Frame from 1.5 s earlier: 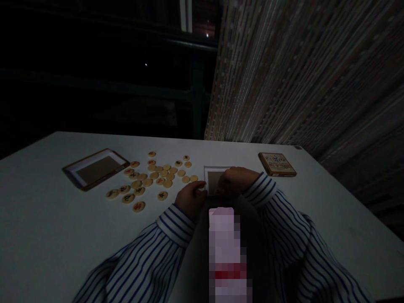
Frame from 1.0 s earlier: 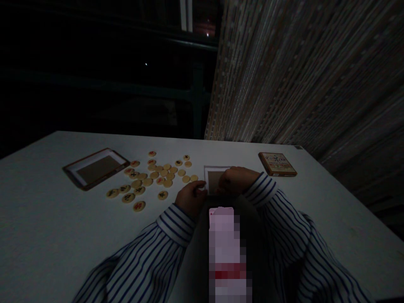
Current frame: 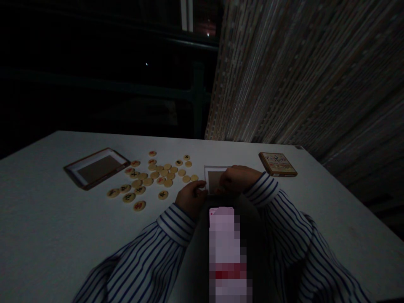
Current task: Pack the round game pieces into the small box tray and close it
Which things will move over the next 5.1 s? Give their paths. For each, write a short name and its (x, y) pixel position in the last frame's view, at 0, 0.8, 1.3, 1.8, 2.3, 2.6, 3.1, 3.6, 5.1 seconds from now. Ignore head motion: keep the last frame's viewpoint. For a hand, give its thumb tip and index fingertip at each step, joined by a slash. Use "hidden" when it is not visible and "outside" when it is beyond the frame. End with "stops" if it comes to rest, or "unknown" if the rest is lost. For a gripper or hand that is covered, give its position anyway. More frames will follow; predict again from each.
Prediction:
round wooden game piece with black character: (186, 178) (186, 178) (186, 178) (186, 178) (186, 181) (185, 180) (181, 167) (180, 164) (178, 182)
left hand: (206, 192)/(205, 184) (194, 175)/(194, 176) (169, 147)/(170, 148) (161, 158)/(164, 153) (161, 160)/(167, 157) (169, 165)/(172, 165) (175, 170)/(178, 168) (181, 168)/(180, 165) (178, 182)/(179, 184)
right hand: (226, 186)/(225, 189) (221, 166)/(220, 167) (214, 158)/(213, 159) (193, 172)/(192, 168) (185, 183)/(187, 179) (186, 182)/(187, 181) (183, 168)/(183, 167) (181, 164)/(183, 164) (193, 165)/(194, 166)

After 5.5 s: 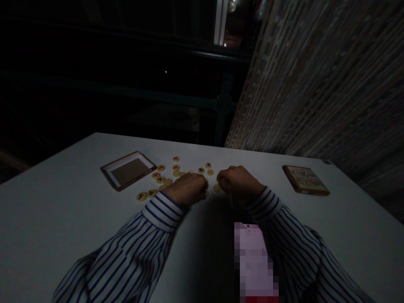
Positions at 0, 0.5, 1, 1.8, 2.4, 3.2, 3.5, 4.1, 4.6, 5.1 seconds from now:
round wooden game piece with black character: (217, 189) (217, 188) (217, 186) (215, 172) (214, 172) (216, 172) (214, 172) (214, 176) (217, 184) (216, 190)
left hand: (204, 194)/(203, 193) (205, 192)/(204, 190) (209, 180)/(206, 182) (216, 179)/(215, 171) (216, 177)/(217, 170) (216, 171)/(218, 170) (214, 170)/(213, 171) (211, 173)/(211, 171) (196, 163)/(195, 161) (180, 165)/(180, 162)
right hand: (221, 181)/(219, 181) (219, 190)/(217, 185) (218, 188)/(218, 185) (217, 173)/(216, 174) (218, 173)/(217, 174) (220, 173)/(217, 170) (218, 175)/(214, 170) (215, 180)/(213, 174) (216, 186)/(216, 183) (217, 191)/(219, 189)

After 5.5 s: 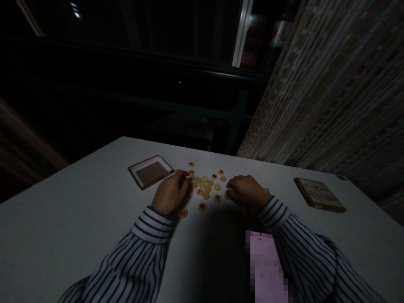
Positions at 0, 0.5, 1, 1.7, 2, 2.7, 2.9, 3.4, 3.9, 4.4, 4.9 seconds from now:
round wooden game piece with dark character: (218, 187) (217, 187) (217, 187) (209, 181) (208, 183) (207, 185) (208, 183) (204, 182) (208, 182) (217, 184) (219, 187)
left hand: (189, 180)/(190, 175) (192, 185)/(194, 182) (195, 187)/(197, 184) (204, 192)/(205, 181) (206, 190)/(207, 181) (206, 190)/(207, 180) (206, 186)/(206, 181) (203, 184)/(203, 181) (195, 180)/(195, 177) (186, 179)/(188, 175) (182, 184)/(184, 180)
right hand: (229, 192)/(229, 188) (218, 189)/(223, 188) (218, 189)/(222, 189) (211, 186)/(207, 184) (209, 184)/(206, 188) (209, 182)/(207, 182) (211, 181)/(208, 180) (205, 188)/(202, 180) (209, 187)/(206, 180) (216, 187)/(218, 184) (218, 189)/(219, 188)

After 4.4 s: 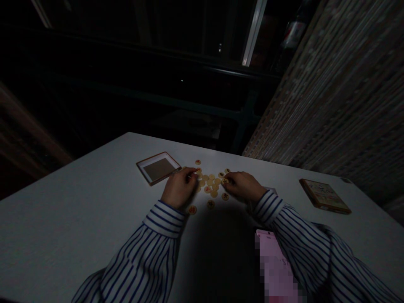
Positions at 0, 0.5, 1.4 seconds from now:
left hand: (197, 175)/(198, 171) (192, 179)/(193, 176) (195, 180)/(196, 179)
right hand: (224, 183)/(226, 181) (226, 185)/(227, 185) (216, 195)/(216, 193)

